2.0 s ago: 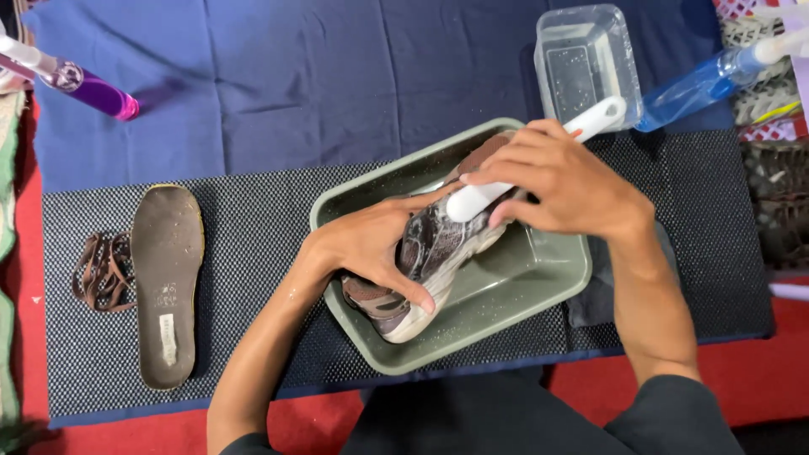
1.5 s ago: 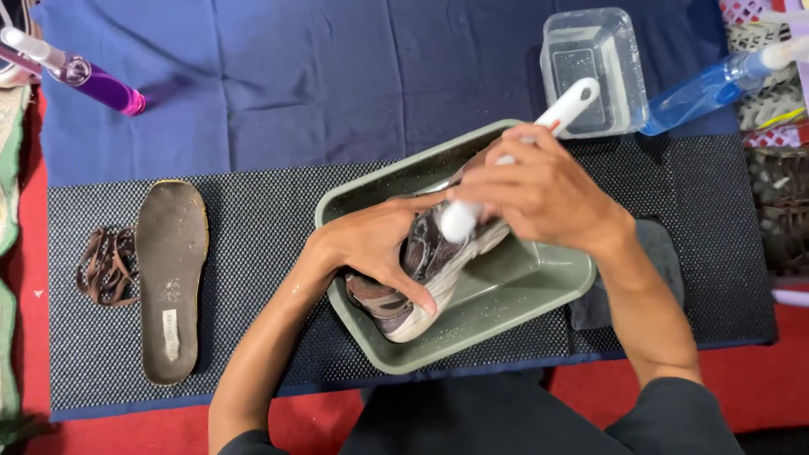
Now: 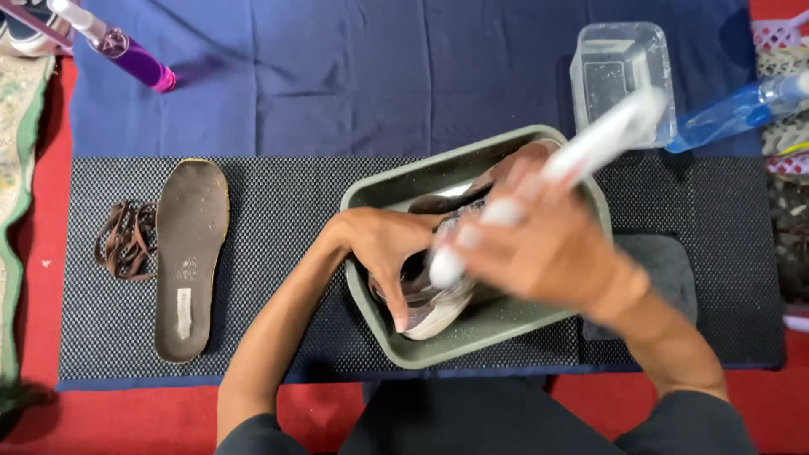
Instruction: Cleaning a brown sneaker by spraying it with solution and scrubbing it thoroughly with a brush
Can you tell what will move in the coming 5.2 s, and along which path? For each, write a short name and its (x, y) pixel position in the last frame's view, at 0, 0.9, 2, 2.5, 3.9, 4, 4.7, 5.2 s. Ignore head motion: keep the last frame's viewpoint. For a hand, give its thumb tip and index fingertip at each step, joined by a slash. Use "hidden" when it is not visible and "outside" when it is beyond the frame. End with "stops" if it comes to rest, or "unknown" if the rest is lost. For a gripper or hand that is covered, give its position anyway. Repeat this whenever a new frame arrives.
white long-handled scrub brush: (546, 185) (551, 246) (561, 245) (580, 241) (641, 206) (591, 238) (641, 202) (628, 221)
right hand: (467, 232)/(448, 237) (466, 270)/(448, 272) (472, 279)/(462, 283) (489, 270)/(476, 277) (519, 236)/(512, 233) (510, 259)/(496, 254) (513, 237)/(495, 233) (517, 243)/(503, 235)

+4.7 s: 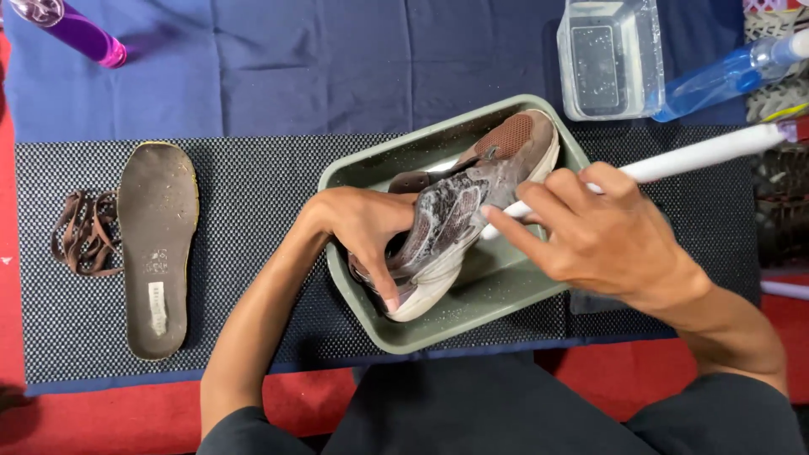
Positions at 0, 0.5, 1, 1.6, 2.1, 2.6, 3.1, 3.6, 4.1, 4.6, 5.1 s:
white long-handled scrub brush: (632, 174) (619, 195) (590, 207) (651, 166) (622, 184) (612, 151) (595, 120) (574, 115) (561, 112) (557, 114) (549, 124)
left hand: (390, 309)/(452, 247) (395, 312)/(449, 249) (395, 308)/(438, 252) (399, 304)/(445, 249) (400, 304)/(461, 230) (413, 301)/(471, 216) (438, 295)/(476, 196) (448, 293)/(472, 188) (451, 292)/(461, 192) (452, 288)/(462, 193) (453, 285)/(468, 186)
right hand: (500, 216)/(482, 212) (504, 222)/(490, 215) (504, 223)/(486, 219) (523, 192)/(528, 182) (556, 204)/(562, 153) (526, 181)/(508, 188) (520, 164)/(500, 169) (522, 150)/(490, 154) (516, 142)/(486, 145) (516, 147)/(482, 155) (508, 157)/(473, 164)

